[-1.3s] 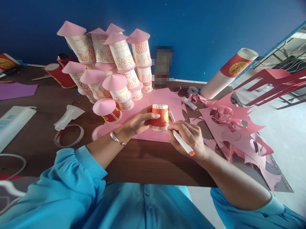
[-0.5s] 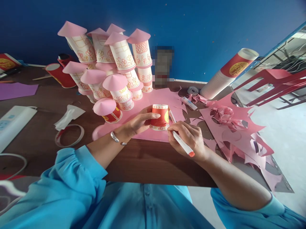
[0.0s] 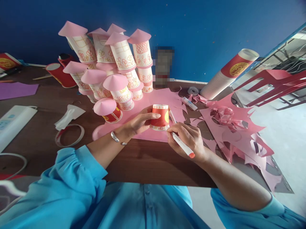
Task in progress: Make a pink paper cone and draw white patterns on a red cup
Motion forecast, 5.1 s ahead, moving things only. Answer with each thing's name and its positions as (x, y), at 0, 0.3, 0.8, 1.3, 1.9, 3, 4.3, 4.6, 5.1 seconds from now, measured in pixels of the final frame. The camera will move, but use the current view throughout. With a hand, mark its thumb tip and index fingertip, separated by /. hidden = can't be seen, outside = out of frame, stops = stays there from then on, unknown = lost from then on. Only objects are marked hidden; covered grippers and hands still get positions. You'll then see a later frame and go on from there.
white marker with red end: (182, 144) (181, 143) (181, 144) (181, 143) (189, 144) (183, 145) (182, 141) (185, 144) (185, 142)

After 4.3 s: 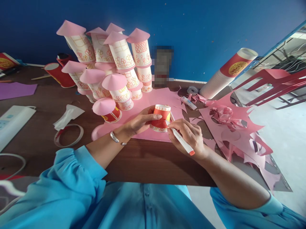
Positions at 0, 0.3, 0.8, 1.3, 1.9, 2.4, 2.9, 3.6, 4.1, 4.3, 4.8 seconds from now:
left hand: (163, 117)/(169, 111) (163, 116)/(171, 111) (162, 116)/(171, 110) (163, 116)/(171, 110) (163, 116)/(170, 110) (163, 117)/(171, 110) (163, 117)/(171, 109) (161, 114)/(169, 108) stops

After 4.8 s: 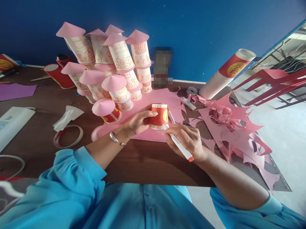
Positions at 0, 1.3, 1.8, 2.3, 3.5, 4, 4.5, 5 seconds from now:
left hand: (159, 113)/(167, 109) (159, 111)/(163, 104) (158, 109)/(165, 107) (157, 111)/(163, 108) (155, 111)/(165, 109) (157, 112)/(164, 109) (157, 112)/(165, 106) (155, 112)/(165, 108)

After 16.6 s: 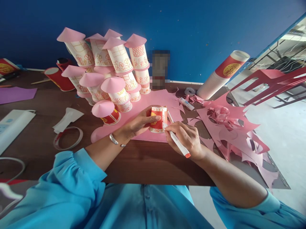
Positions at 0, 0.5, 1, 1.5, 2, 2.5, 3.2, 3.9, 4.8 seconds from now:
right hand: (168, 129)/(165, 133) (167, 129)/(165, 133) (166, 131)/(165, 137) (167, 132)/(165, 138) (168, 132)/(167, 138) (167, 132)/(166, 138) (166, 134)/(166, 140) (168, 131)/(166, 136) (170, 129)/(168, 134)

